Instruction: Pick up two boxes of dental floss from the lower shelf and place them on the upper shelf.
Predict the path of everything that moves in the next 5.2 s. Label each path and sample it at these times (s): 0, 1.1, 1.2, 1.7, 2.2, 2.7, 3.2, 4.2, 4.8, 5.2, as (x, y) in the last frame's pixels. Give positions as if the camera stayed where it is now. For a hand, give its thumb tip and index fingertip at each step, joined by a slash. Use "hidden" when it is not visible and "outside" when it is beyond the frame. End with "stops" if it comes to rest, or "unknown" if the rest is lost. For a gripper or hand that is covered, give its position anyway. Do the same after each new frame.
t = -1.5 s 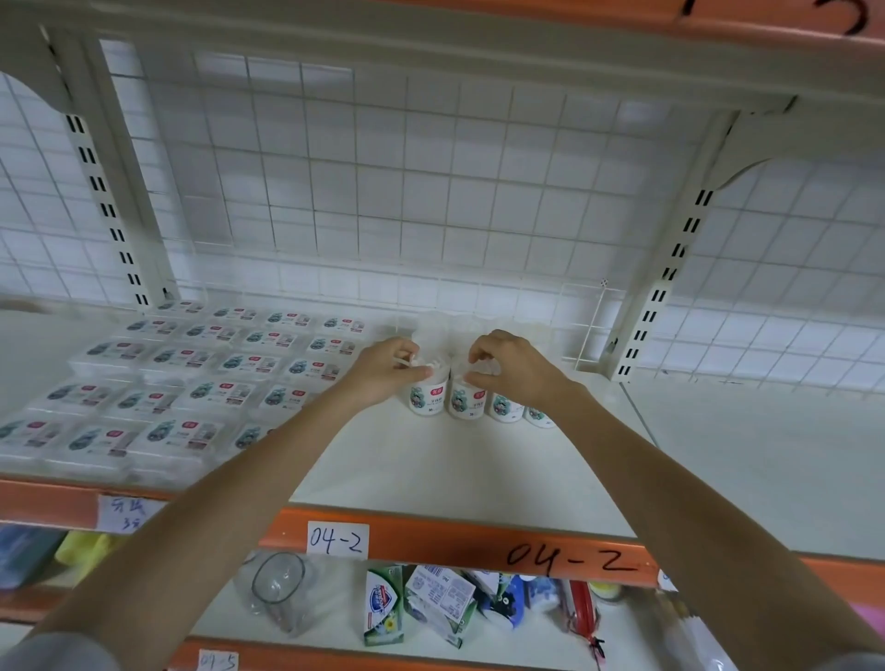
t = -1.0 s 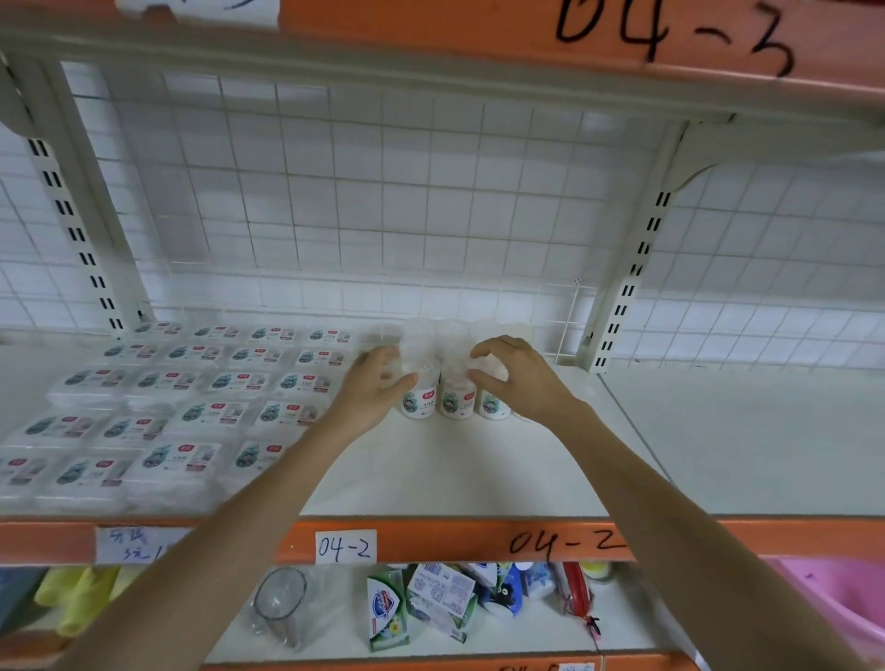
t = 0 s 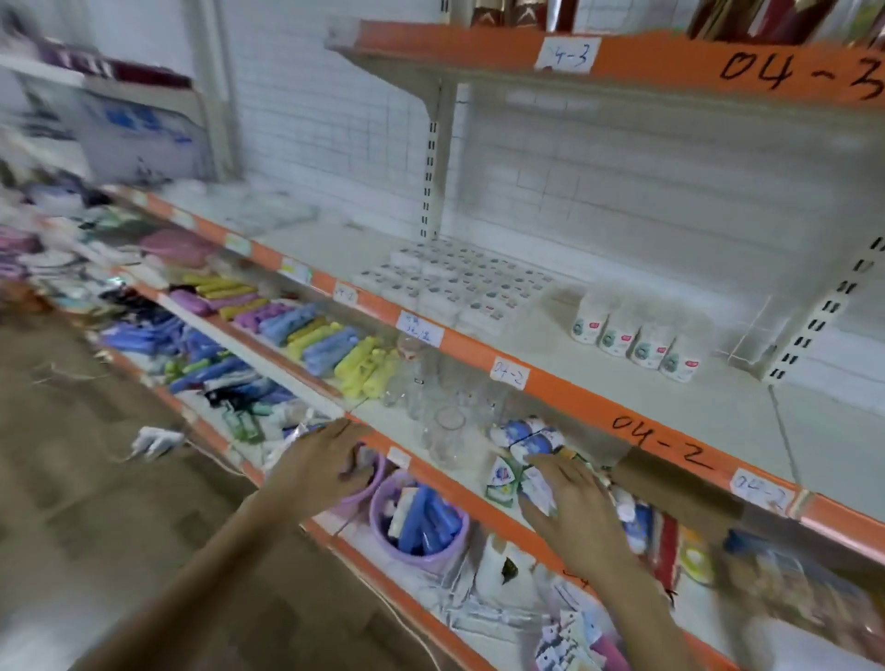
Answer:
flat clear dental floss box: hidden hidden hidden hidden hidden hidden (239, 209) (232, 195) (213, 196) (205, 190)
left hand: (373, 474)/(365, 451) (5, 301)/(6, 269) (25, 289)/(27, 262) (114, 214)/(115, 196) (180, 181)/(186, 167) (220, 202)/(238, 191) (234, 214)/(254, 207) (231, 176)/(237, 187) (225, 187)/(225, 190) (202, 192)/(214, 180)
right hand: (520, 508)/(525, 475) (120, 303)/(129, 275) (130, 291)/(140, 267) (185, 216)/(193, 202) (227, 196)/(234, 178) (247, 206)/(241, 191) (238, 213)/(243, 199) (262, 195)/(265, 192) (232, 208)/(251, 196) (234, 212)/(254, 200)

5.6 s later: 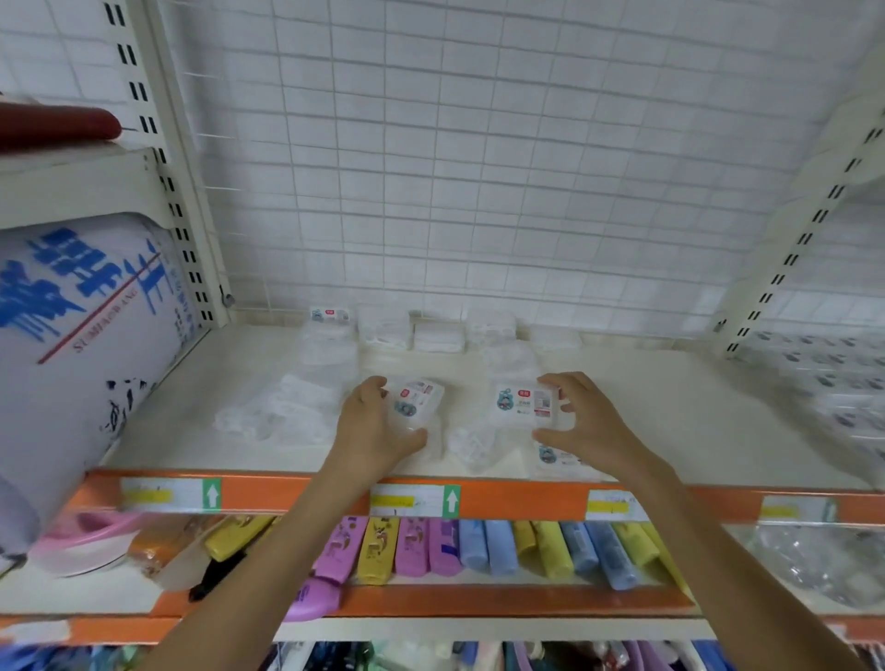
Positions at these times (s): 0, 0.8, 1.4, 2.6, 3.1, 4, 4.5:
flat clear dental floss box: (413, 401) (779, 529) outside outside outside stops
flat clear dental floss box: (524, 403) outside outside outside outside outside outside
left hand: (426, 433)/(382, 375) (750, 561)/(754, 482) outside outside (873, 438)/(850, 398) outside/(843, 387) outside
right hand: (533, 432)/(536, 380) outside outside outside outside outside outside

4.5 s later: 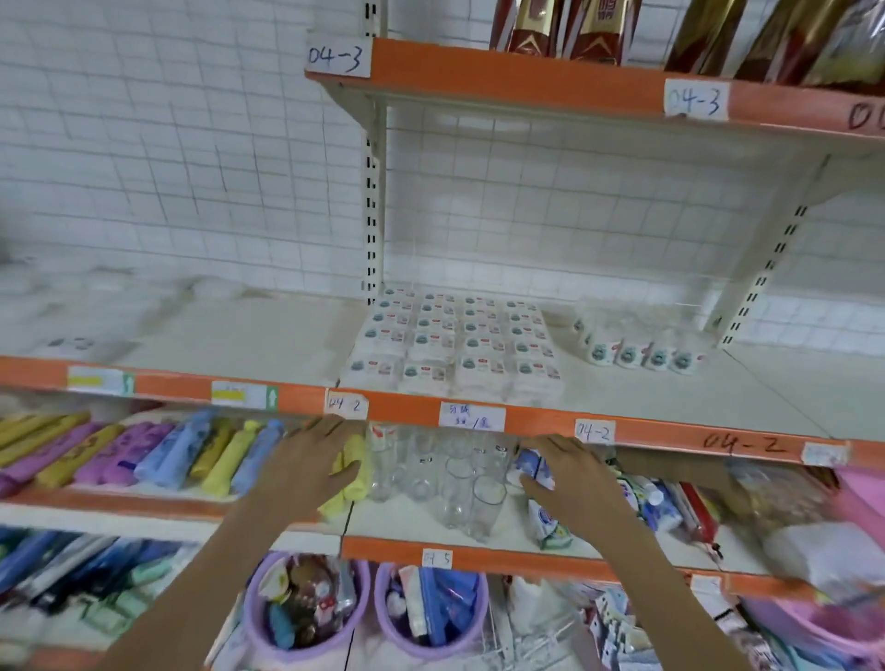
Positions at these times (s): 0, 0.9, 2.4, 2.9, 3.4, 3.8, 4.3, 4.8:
flat clear dental floss box: hidden hidden (75, 266) (108, 277) (86, 280) (79, 276) (78, 279) (97, 285)
flat clear dental floss box: hidden hidden (135, 290) (145, 293) (153, 294) (143, 291) (157, 286) (167, 289)
left hand: (355, 471)/(353, 452) outside (51, 289)/(62, 269) (94, 290)/(114, 285) (66, 291)/(104, 279) (79, 272)/(68, 278) (76, 261)/(85, 270) (84, 299)/(103, 272)
right hand: (523, 472)/(522, 444) outside/(87, 639) (146, 287)/(150, 278) (154, 297)/(158, 285) (166, 304)/(159, 290) (150, 312)/(150, 285) (179, 276)/(171, 287) (164, 299)/(187, 283)

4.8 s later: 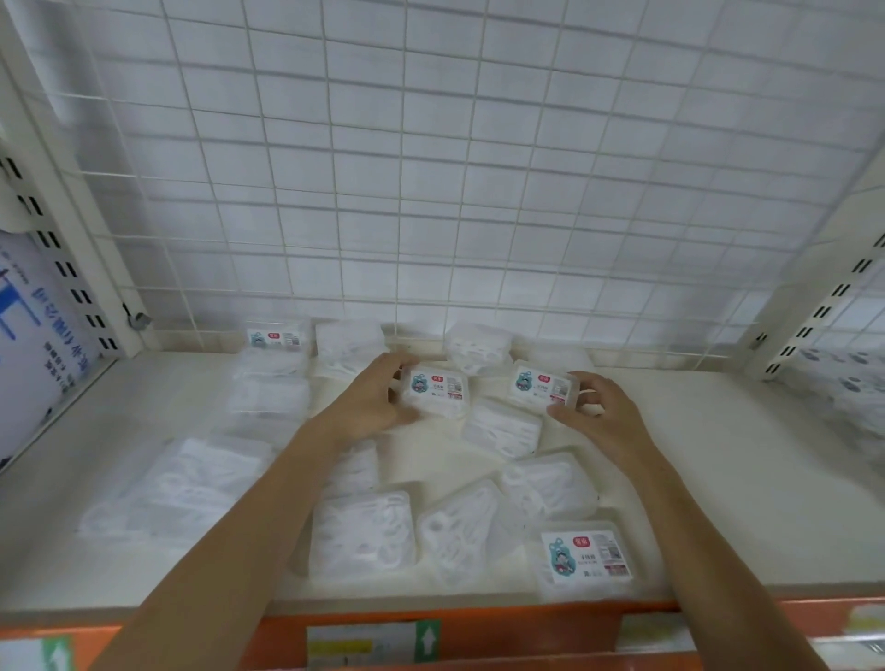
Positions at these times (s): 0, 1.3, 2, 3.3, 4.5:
flat clear dental floss box: (436, 389) (611, 472) outside outside outside
flat clear dental floss box: (543, 387) outside hidden outside outside
left hand: (421, 413)/(419, 359) (574, 498)/(608, 423) outside outside outside
right hand: (550, 405)/(566, 373) outside unknown

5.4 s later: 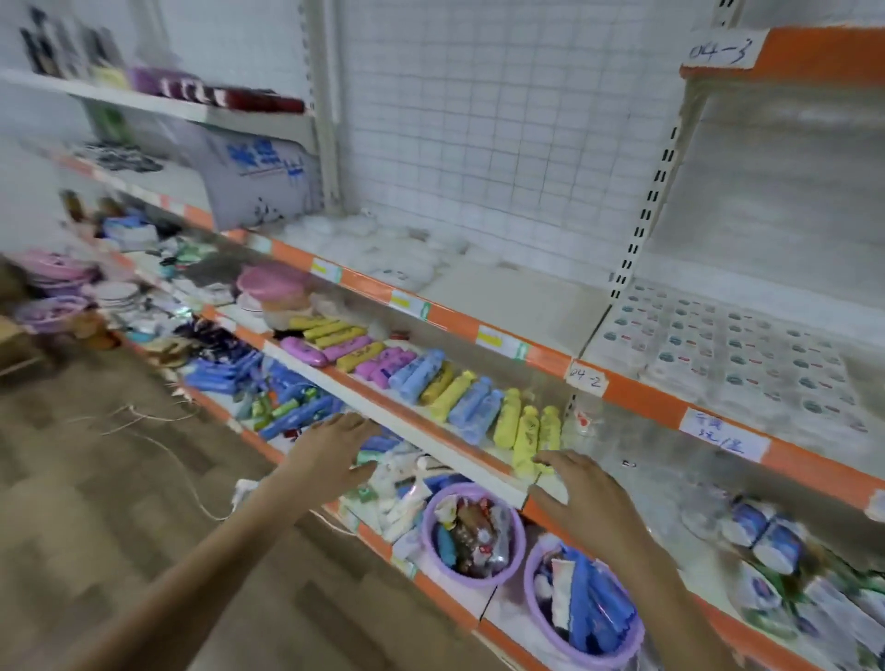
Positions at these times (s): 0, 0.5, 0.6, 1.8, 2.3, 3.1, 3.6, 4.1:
flat clear dental floss box: hidden hidden hidden (386, 215) (392, 223) (389, 229) (389, 238) (395, 243)
flat clear dental floss box: hidden hidden hidden (438, 230) (439, 233) (419, 222) (426, 237) (421, 237)
left hand: (382, 452)/(389, 416) (266, 370)/(274, 346) (257, 343)/(266, 321) (376, 218)/(379, 204) (382, 227)/(389, 218) (384, 214)/(386, 225) (376, 244)/(394, 231) (382, 248)/(399, 234)
right hand: (528, 478)/(527, 447) (385, 363)/(389, 343) (370, 332)/(374, 314) (437, 235)/(446, 223) (438, 246)/(443, 233) (431, 221)/(427, 221) (417, 250)/(440, 233) (415, 250)/(438, 231)

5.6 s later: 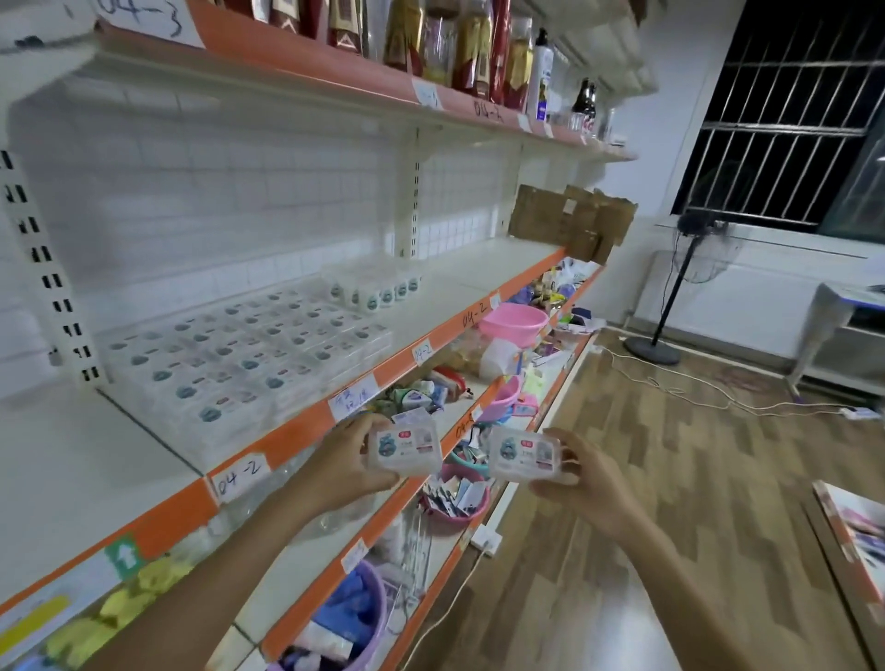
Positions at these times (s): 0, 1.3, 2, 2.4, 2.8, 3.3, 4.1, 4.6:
flat clear dental floss box: (405, 445) (140, 319) (131, 323) (135, 323) (135, 323) (135, 323) hidden hidden
flat clear dental floss box: (524, 454) (225, 297) (193, 306) (195, 306) (195, 306) (195, 306) hidden hidden
left hand: (400, 476)/(392, 422) (146, 335)/(99, 312) (122, 337)/(104, 334) (143, 324)/(108, 308) (284, 365)/(254, 357) outside unknown
right hand: (533, 494)/(541, 435) (240, 308)/(222, 280) (208, 312)/(200, 301) (231, 286)/(218, 273) (358, 326)/(338, 312) (425, 478)/(385, 471) outside unknown

